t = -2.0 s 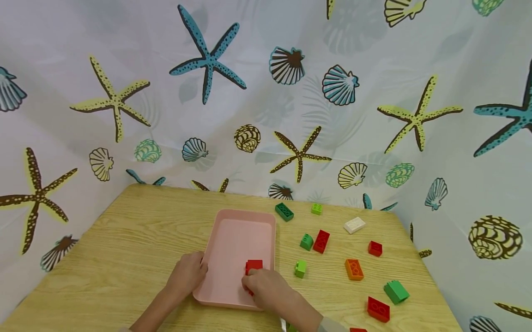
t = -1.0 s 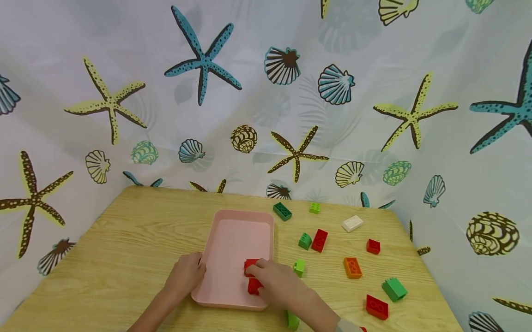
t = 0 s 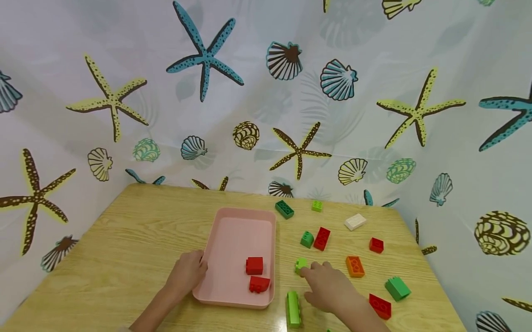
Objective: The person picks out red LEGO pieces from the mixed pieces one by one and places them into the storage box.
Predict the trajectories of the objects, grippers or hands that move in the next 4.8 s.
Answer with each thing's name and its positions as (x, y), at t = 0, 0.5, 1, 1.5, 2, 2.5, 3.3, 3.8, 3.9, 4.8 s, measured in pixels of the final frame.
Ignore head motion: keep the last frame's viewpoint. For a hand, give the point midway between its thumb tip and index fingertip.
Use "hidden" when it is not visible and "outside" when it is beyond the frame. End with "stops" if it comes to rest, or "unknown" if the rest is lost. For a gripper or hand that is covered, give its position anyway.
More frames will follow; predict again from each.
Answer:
wide red curved LEGO brick: (360, 327) (360, 327) (360, 327) (360, 327) hidden hidden hidden (348, 318) (347, 314) (328, 283)
right hand: (302, 282) (320, 292) unknown

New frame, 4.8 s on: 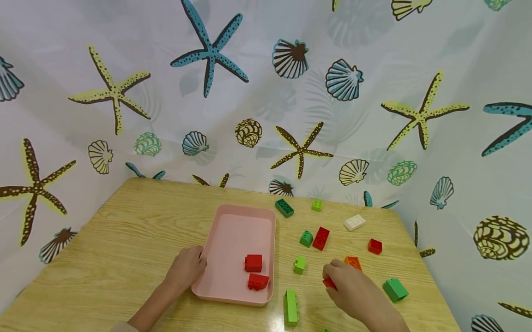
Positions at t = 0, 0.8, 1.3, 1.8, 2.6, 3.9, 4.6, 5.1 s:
wide red curved LEGO brick: (330, 283) (305, 274) (287, 276) (270, 275) (246, 276) hidden hidden hidden
right hand: (324, 281) (302, 272) (286, 272) (271, 272) (250, 274) (234, 279) (231, 278) (228, 282)

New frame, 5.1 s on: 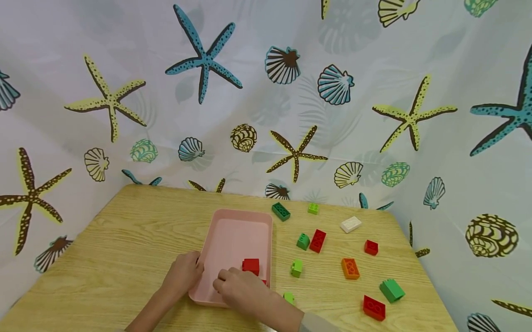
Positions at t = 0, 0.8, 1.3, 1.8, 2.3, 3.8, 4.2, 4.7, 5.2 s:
right hand: (225, 286) (220, 286) (219, 287) (219, 288) (220, 287) (222, 272) (233, 273) (254, 266) (266, 266)

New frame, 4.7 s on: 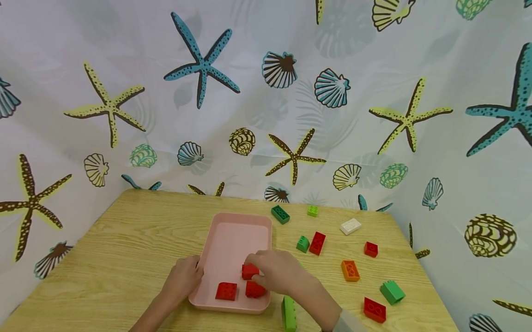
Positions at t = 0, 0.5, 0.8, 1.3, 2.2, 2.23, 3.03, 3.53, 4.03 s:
red sloped LEGO brick: (374, 311) (374, 311) (374, 311) (374, 311) (374, 311) (374, 311) (374, 311) (374, 311) (366, 303)
right hand: (253, 269) (265, 269) (276, 268) (292, 269) (324, 277) (325, 277) (342, 286) (349, 293) (356, 298)

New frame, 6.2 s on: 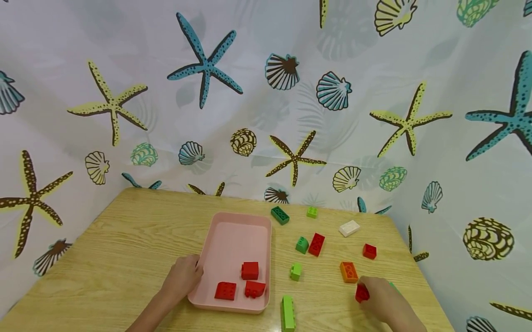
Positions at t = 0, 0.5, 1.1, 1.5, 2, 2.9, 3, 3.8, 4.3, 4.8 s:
red sloped LEGO brick: (362, 292) (354, 281) (338, 266) (329, 259) (313, 252) (289, 253) (286, 254) (265, 254) (255, 255) (247, 255)
right hand: (354, 290) (346, 278) (331, 263) (322, 256) (308, 249) (285, 250) (282, 250) (264, 249) (257, 251) (250, 250)

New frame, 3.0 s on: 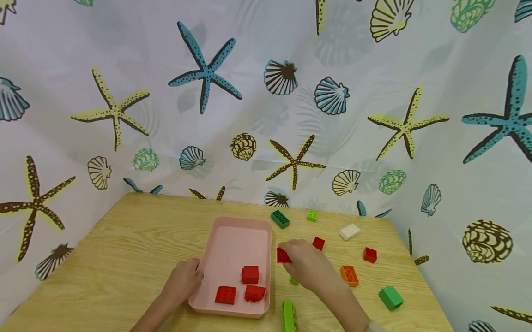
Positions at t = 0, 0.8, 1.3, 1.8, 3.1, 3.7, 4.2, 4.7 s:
red sloped LEGO brick: (284, 255) (264, 256) (255, 257) (247, 257) (234, 261) (228, 267) (225, 271) (224, 274)
right hand: (282, 253) (264, 252) (257, 254) (250, 254) (239, 260) (234, 264) (231, 268) (229, 270)

